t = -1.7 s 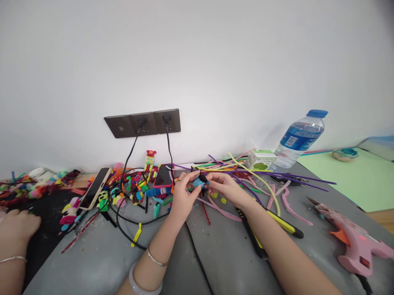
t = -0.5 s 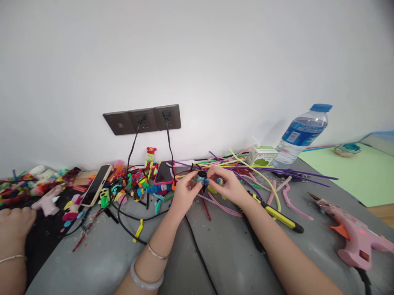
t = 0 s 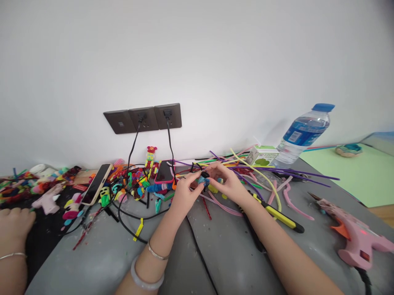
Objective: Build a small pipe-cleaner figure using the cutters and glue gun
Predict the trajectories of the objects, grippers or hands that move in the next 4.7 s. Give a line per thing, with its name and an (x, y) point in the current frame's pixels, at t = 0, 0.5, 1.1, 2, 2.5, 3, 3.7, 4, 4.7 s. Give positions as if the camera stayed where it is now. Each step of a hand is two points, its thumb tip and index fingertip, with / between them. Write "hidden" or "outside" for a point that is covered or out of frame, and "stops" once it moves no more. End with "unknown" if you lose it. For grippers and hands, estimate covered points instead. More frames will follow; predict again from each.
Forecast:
blue and black pipe-cleaner figure: (203, 179) (202, 179) (199, 178) (199, 177) (198, 177) (198, 176) (201, 185) (201, 182) (204, 187)
left hand: (203, 183)/(205, 172) (200, 182)/(202, 173) (200, 183)/(200, 175) (204, 183)/(200, 174) (203, 181)/(199, 174) (204, 180)/(199, 175) (206, 191)/(205, 185) (207, 190)/(203, 182) (208, 196)/(205, 190)
right hand: (207, 179)/(206, 172) (206, 179)/(201, 174) (204, 179)/(201, 177) (204, 177)/(203, 177) (206, 176)/(207, 175) (206, 176)/(204, 176) (209, 187)/(210, 191) (208, 182)/(209, 187) (210, 189)/(211, 187)

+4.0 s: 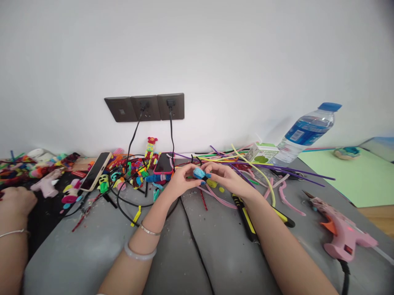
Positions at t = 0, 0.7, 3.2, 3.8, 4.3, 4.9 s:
pink glue gun with orange trigger: (342, 226) (342, 226) hidden (245, 171) stops

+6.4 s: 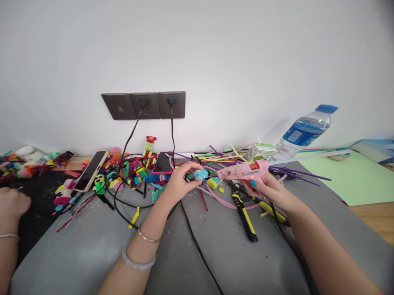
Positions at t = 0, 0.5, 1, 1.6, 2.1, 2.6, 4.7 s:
pink glue gun with orange trigger: (246, 171) (247, 171) (270, 162) hidden hidden (349, 230) (349, 230)
yellow and black cutter pliers: (244, 203) (244, 203) (244, 203) (244, 203) (244, 203) (244, 203) (297, 209)
right hand: (248, 180)/(255, 195) (248, 180)/(252, 194) (266, 172)/(266, 189) unknown

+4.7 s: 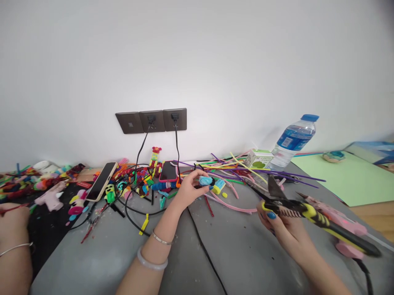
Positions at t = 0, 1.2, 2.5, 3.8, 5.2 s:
blue and black pipe-cleaner figure: (206, 180) (209, 184) (209, 181) (209, 180) (193, 168)
yellow and black cutter pliers: (294, 208) (259, 202) (253, 193) (253, 192) (225, 167)
left hand: (210, 188)/(208, 179) (213, 192)/(213, 182) (212, 183)/(214, 179) (209, 182)/(210, 177) (193, 169)/(190, 166)
right hand: (261, 206)/(268, 223) (241, 206)/(255, 222) (239, 201)/(253, 218) (236, 202)/(252, 220) (216, 176)/(227, 186)

